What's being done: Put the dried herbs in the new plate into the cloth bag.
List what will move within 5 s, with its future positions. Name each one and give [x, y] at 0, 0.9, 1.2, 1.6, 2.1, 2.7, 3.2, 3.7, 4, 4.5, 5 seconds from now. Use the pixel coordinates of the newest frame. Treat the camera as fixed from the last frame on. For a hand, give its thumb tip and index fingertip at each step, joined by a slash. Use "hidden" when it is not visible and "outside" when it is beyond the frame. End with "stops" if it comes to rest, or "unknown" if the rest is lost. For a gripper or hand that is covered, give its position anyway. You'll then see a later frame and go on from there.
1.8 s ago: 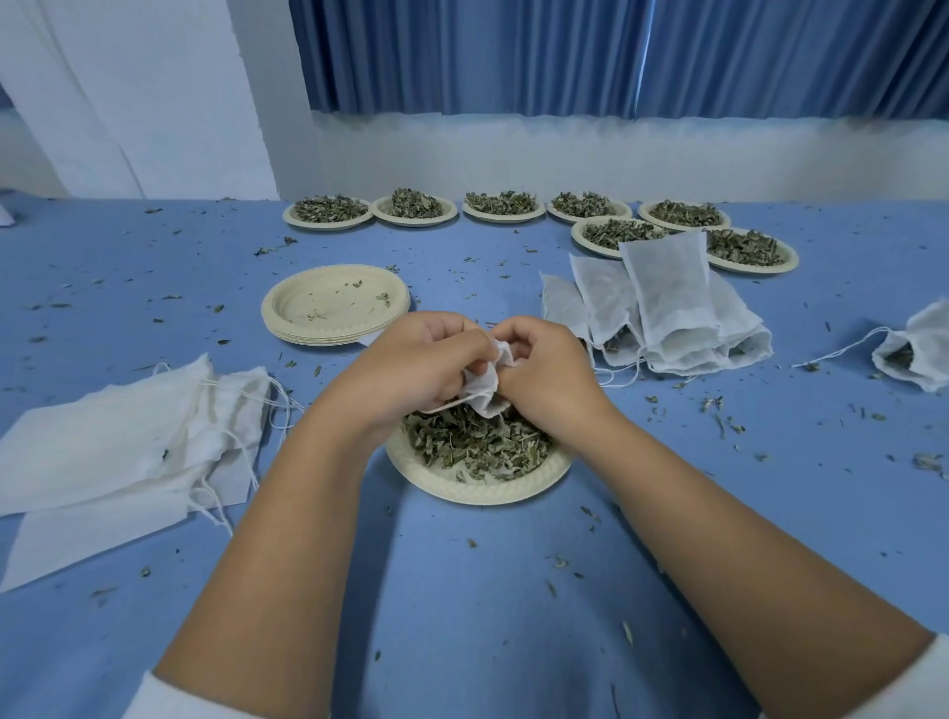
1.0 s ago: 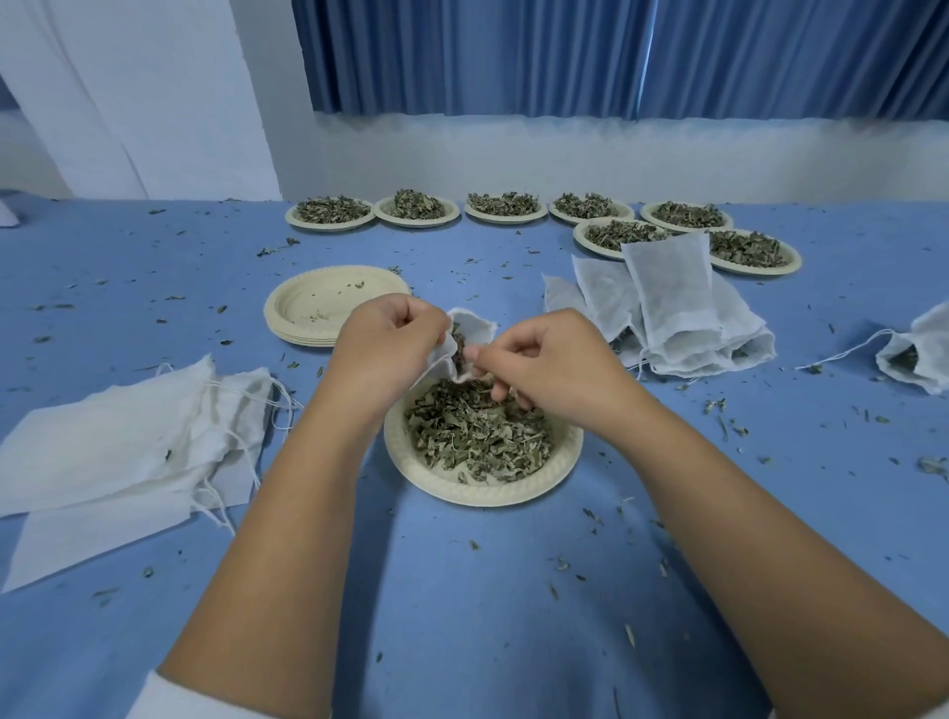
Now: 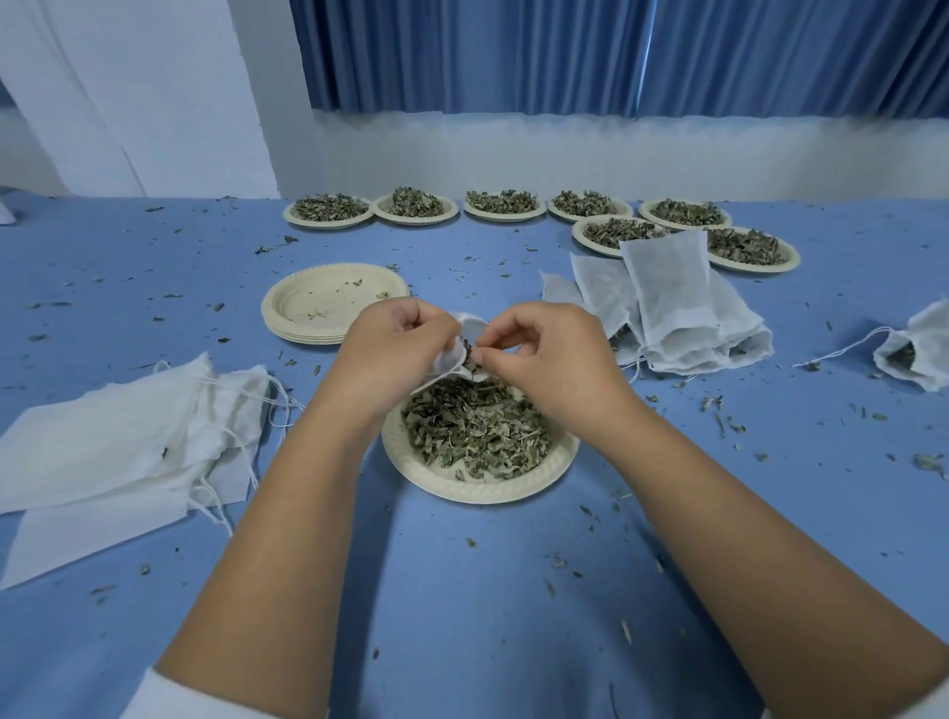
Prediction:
white drawstring cloth bag: [461, 347] [446, 334] [434, 331] [427, 339] [437, 352] [447, 378] [450, 364] [467, 371] [455, 360] [466, 339] [473, 335]
dried green herbs: [476, 428] [460, 419] [469, 403] [462, 335] [472, 331] [483, 363] [480, 377] [487, 388] [476, 375] [482, 376] [483, 435]
left hand: [452, 321]/[458, 336] [417, 314]/[421, 336] [406, 301]/[411, 324] [412, 315]/[426, 322] [442, 316]/[443, 331] [468, 341]/[471, 357] [458, 337]/[455, 340] [478, 351]/[483, 353] [455, 334]/[460, 333] [468, 357]/[471, 358] [450, 347]/[450, 351]
right hand: [474, 352]/[478, 348] [435, 431]/[424, 400] [438, 406]/[433, 380] [458, 337]/[463, 320] [466, 327]/[475, 315] [471, 367]/[463, 349] [468, 351]/[495, 332] [479, 354]/[479, 349] [482, 369]/[467, 339] [488, 356]/[486, 328] [462, 359]/[471, 308]

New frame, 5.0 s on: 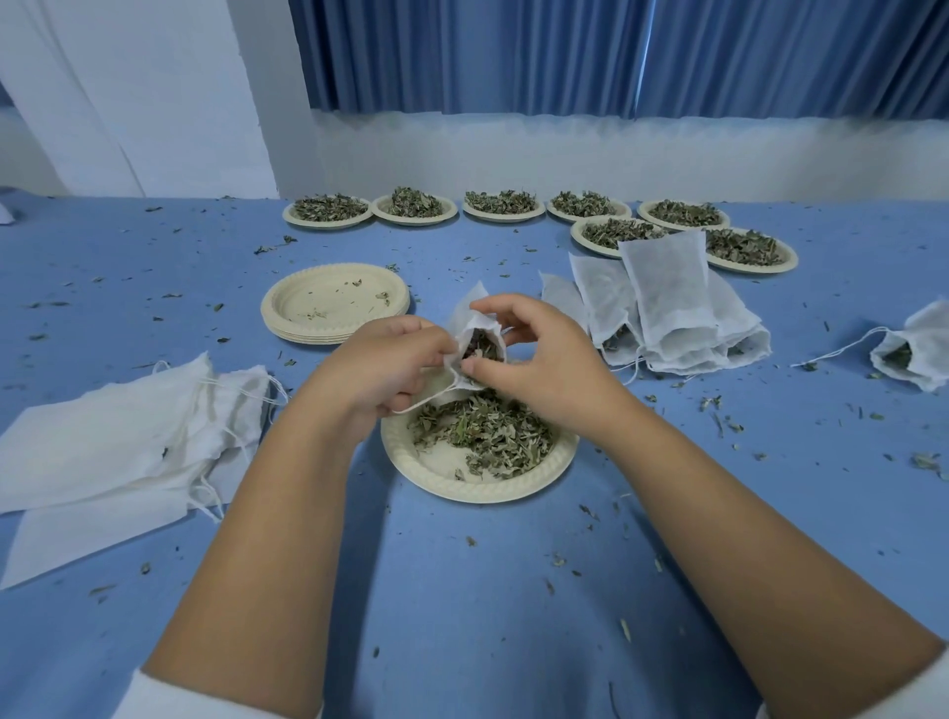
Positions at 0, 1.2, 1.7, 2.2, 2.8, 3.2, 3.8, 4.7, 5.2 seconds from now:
white drawstring cloth bag: [473, 335] [464, 330] [452, 339] [453, 338] [448, 329] [445, 334] [455, 350] [457, 368] [455, 372]
dried green herbs: [483, 434] [483, 434] [483, 434] [465, 430] [474, 421] [491, 337] [498, 351] [479, 368] [475, 360]
left hand: [450, 347]/[450, 351] [464, 351]/[472, 353] [421, 322]/[433, 325] [422, 322]/[431, 323] [414, 313]/[427, 318] [434, 313]/[445, 321] [448, 316]/[458, 325] [462, 332]/[468, 339] [460, 321]/[464, 331]
right hand: [462, 359]/[471, 308] [476, 360]/[480, 314] [469, 411]/[467, 377] [461, 457]/[438, 402] [473, 416]/[452, 372] [487, 336]/[487, 309] [486, 366]/[479, 326] [494, 365]/[486, 363] [483, 360]/[473, 345]

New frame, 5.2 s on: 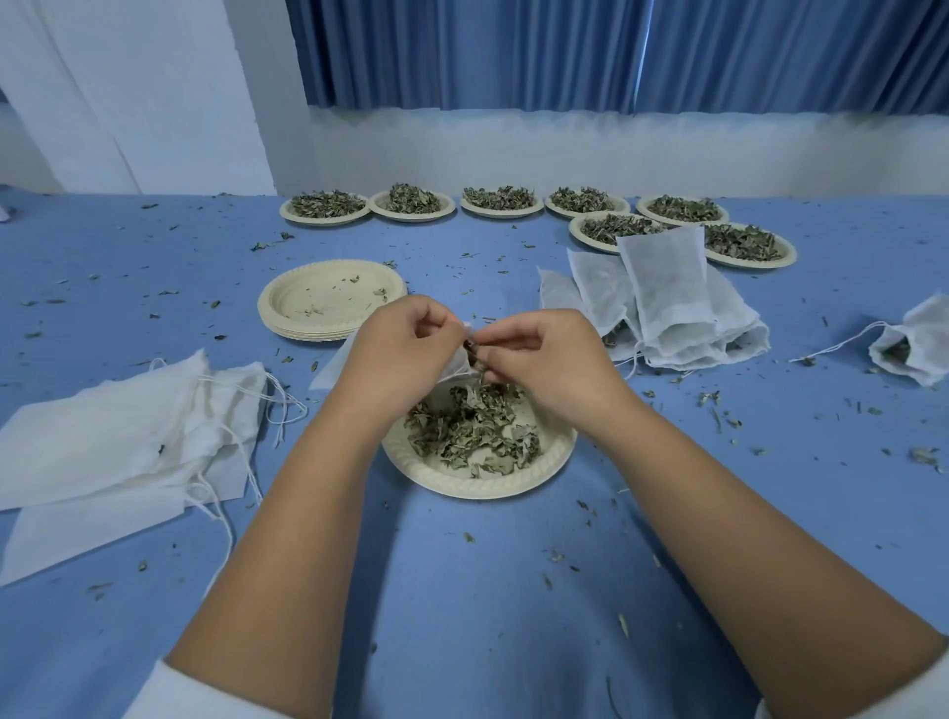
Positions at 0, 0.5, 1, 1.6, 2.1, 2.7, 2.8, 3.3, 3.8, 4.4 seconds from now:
white drawstring cloth bag: [452, 368] [444, 350] [443, 343] [451, 376] [454, 366] [466, 377] [455, 370] [464, 371] [452, 350] [457, 361]
dried green herbs: [473, 356] [465, 427] [468, 362] [474, 352] [479, 351] [491, 363] [480, 354] [486, 380] [467, 357] [473, 438]
left hand: [457, 317]/[462, 326] [423, 313]/[431, 321] [427, 317]/[436, 328] [454, 323]/[464, 332] [453, 331]/[464, 335] [474, 332]/[483, 342] [456, 320]/[465, 328] [473, 330]/[485, 340] [439, 310]/[452, 317] [453, 329]/[467, 339]
right hand: [481, 356]/[471, 341] [453, 455]/[452, 412] [475, 369]/[473, 354] [479, 360]/[458, 354] [484, 351]/[489, 325] [485, 361]/[479, 352] [478, 351]/[469, 345] [465, 358]/[471, 357] [456, 357]/[459, 336] [464, 372]/[464, 330]

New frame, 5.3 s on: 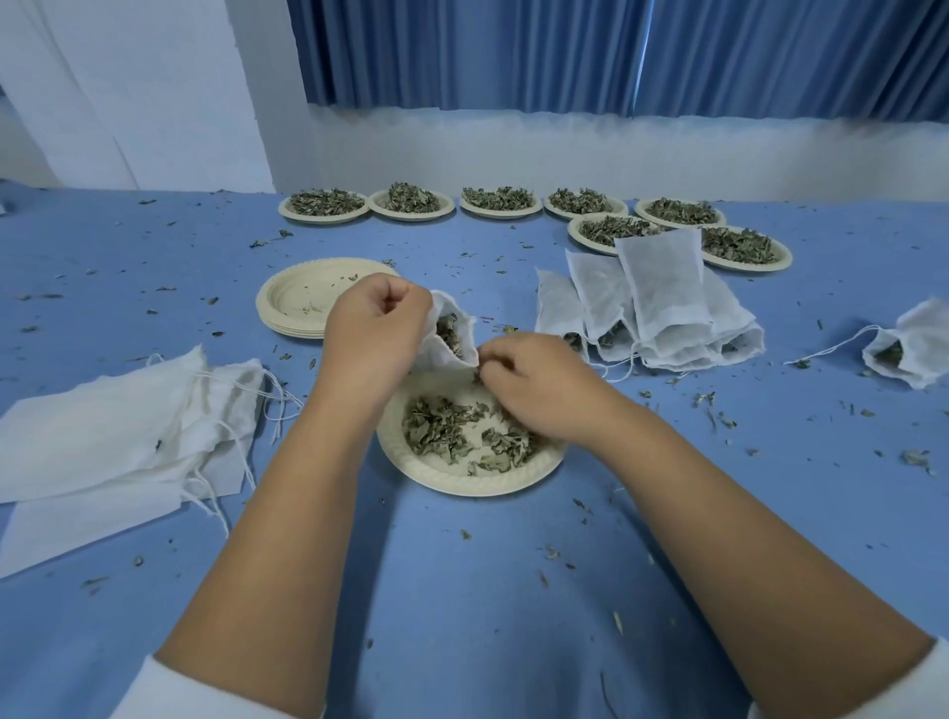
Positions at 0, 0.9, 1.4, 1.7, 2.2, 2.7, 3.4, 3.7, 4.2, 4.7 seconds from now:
white drawstring cloth bag: [446, 334] [448, 329] [450, 330] [451, 331] [450, 333] [441, 327] [455, 344] [465, 369] [462, 358] [466, 360]
dried green herbs: [467, 433] [467, 433] [460, 442] [448, 441] [448, 438] [463, 402] [494, 350] [508, 372] [496, 349] [490, 363]
left hand: [416, 298]/[424, 310] [419, 298]/[428, 308] [423, 299]/[429, 310] [423, 297]/[430, 309] [425, 302]/[430, 313] [410, 291]/[415, 304] [449, 304]/[459, 311] [482, 335]/[491, 341] [470, 319]/[479, 326] [473, 324]/[481, 330]
right hand: [489, 361]/[495, 393] [516, 376]/[475, 399] [497, 462]/[437, 410] [455, 470]/[408, 416] [438, 458]/[412, 440] [455, 416]/[435, 398] [482, 354]/[479, 330] [477, 361]/[483, 346] [503, 350]/[488, 330] [485, 351]/[471, 348]

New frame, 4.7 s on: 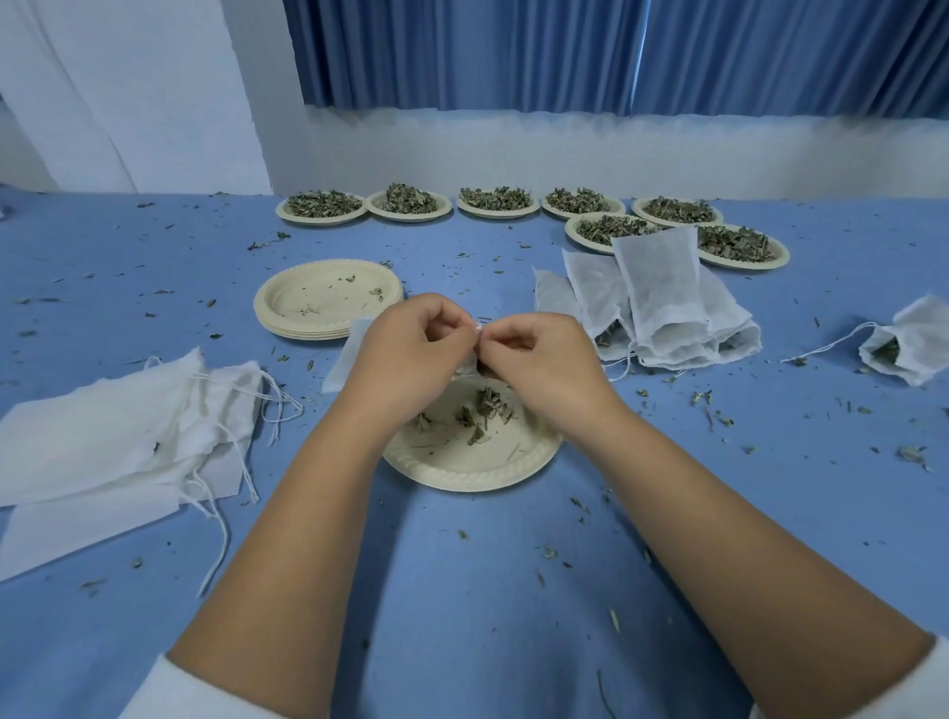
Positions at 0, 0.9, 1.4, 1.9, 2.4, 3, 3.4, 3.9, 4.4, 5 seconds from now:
white drawstring cloth bag: [463, 360] [477, 375] [461, 339] [459, 344] [481, 356] [448, 334] [450, 333] [449, 334] [444, 335] [458, 346]
dried green herbs: [486, 363] [479, 415] [456, 343] [459, 343] [478, 414] [467, 422] [450, 422] [445, 433] [466, 357] [482, 344]
left hand: [469, 324]/[477, 330] [484, 341]/[493, 351] [435, 301]/[441, 317] [441, 306]/[451, 316] [475, 316]/[485, 323] [417, 290]/[430, 300] [421, 288]/[434, 296] [422, 290]/[433, 294] [422, 293]/[433, 300] [454, 311]/[464, 317]
right hand: [482, 351]/[467, 348] [473, 364]/[476, 356] [468, 360]/[483, 343] [471, 338]/[477, 319] [472, 369]/[484, 374] [492, 392]/[447, 396] [442, 444]/[418, 396] [435, 442]/[406, 442] [475, 354]/[454, 343] [502, 343]/[466, 321]

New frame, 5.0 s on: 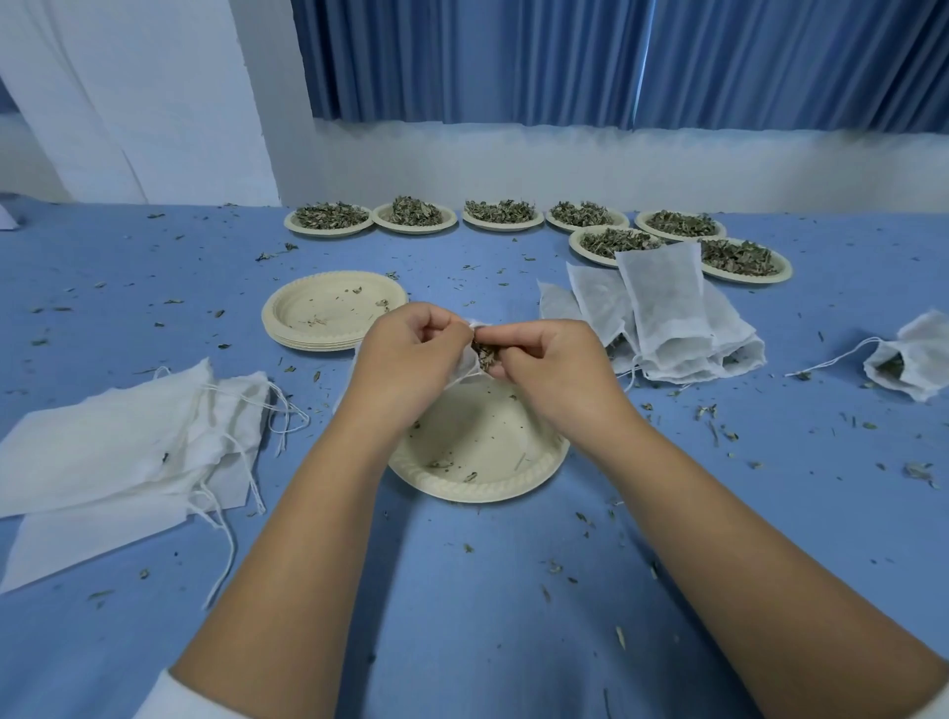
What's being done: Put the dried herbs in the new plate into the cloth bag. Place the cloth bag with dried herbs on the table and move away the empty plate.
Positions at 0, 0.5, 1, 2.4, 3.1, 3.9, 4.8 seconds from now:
white drawstring cloth bag: [464, 359] [464, 345] [490, 367] [503, 378] [480, 292] [522, 315] [522, 306]
beige paper plate: [476, 433] [476, 433] [476, 433] [476, 433] [476, 433] [444, 415] [335, 302]
dried green herbs: [488, 357] [478, 345] [504, 354] hidden hidden [526, 333] hidden
left hand: [461, 324]/[471, 330] [447, 314]/[457, 320] [487, 334]/[495, 344] [501, 347]/[513, 354] [470, 328]/[481, 330] [368, 379]/[375, 371] [285, 317]/[277, 303]
right hand: [507, 356]/[473, 335] [492, 328]/[484, 318] [479, 372]/[480, 372] [504, 371]/[502, 373] [523, 327]/[534, 319] [527, 346]/[548, 357] [402, 306]/[410, 315]

